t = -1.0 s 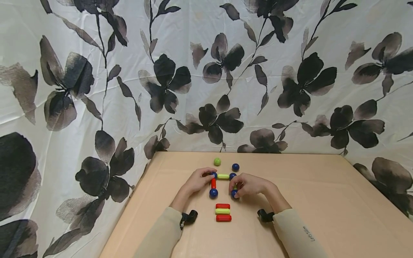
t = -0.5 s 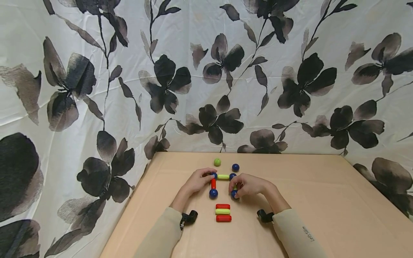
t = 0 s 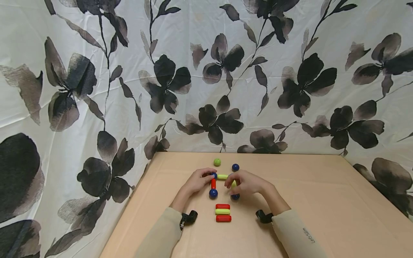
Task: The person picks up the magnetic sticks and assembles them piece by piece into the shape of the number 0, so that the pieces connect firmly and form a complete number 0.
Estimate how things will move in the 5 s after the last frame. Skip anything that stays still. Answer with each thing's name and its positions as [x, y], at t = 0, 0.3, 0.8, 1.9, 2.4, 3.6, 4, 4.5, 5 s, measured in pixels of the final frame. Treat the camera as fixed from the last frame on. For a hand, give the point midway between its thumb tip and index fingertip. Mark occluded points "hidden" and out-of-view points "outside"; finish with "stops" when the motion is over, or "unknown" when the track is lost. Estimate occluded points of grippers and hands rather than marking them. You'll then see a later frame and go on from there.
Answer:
red magnetic stick: [223, 206] [223, 206] [221, 207] hidden [230, 191] [236, 204] stops
right hand: [226, 192] [222, 201] [220, 207] [219, 196] [226, 197] [232, 208] [232, 208] [232, 185] [232, 187]

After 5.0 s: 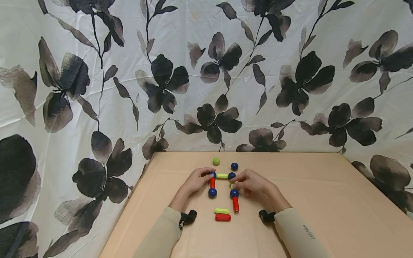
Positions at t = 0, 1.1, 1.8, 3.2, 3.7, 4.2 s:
lime green magnetic stick: [221, 211] [221, 211] [221, 211] [224, 204] [225, 190] [214, 202]
left hand: [213, 173] [213, 174] [219, 191] [223, 206] [226, 193] [216, 203]

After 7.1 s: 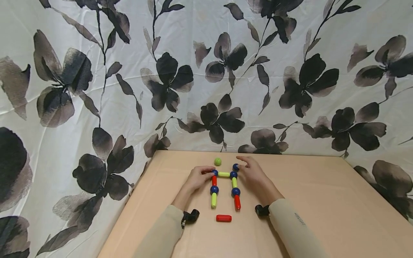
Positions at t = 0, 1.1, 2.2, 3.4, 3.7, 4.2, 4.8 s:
blue magnetic ball: [236, 167] [239, 168] [237, 186] [238, 212] stops
right hand: [237, 162] [236, 169] [233, 187] [236, 217] [237, 218] [237, 219] [229, 196]

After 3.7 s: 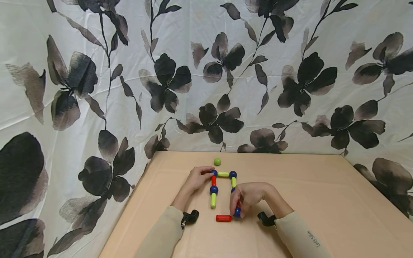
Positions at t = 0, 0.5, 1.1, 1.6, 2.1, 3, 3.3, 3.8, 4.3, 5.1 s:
left hand: [212, 172] [212, 172] [212, 172] [212, 172] [212, 172] [212, 168] [214, 159] [217, 159] [220, 162] [214, 159]
right hand: [236, 218] [236, 218] [228, 196] [230, 181] [230, 188] stops

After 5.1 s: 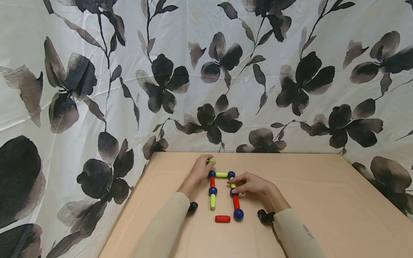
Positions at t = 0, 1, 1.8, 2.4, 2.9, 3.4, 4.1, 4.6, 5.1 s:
lime green magnetic ball: [212, 161] [203, 162] [213, 189] [216, 206] [215, 211] [213, 213] stops
left hand: [213, 160] [203, 161] [213, 190] [216, 208] [215, 214] [213, 216] [223, 219] [225, 221] [225, 217]

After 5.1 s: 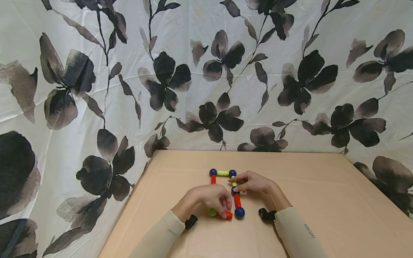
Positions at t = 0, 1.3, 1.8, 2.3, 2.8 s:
left hand: [226, 215] [218, 184] stops

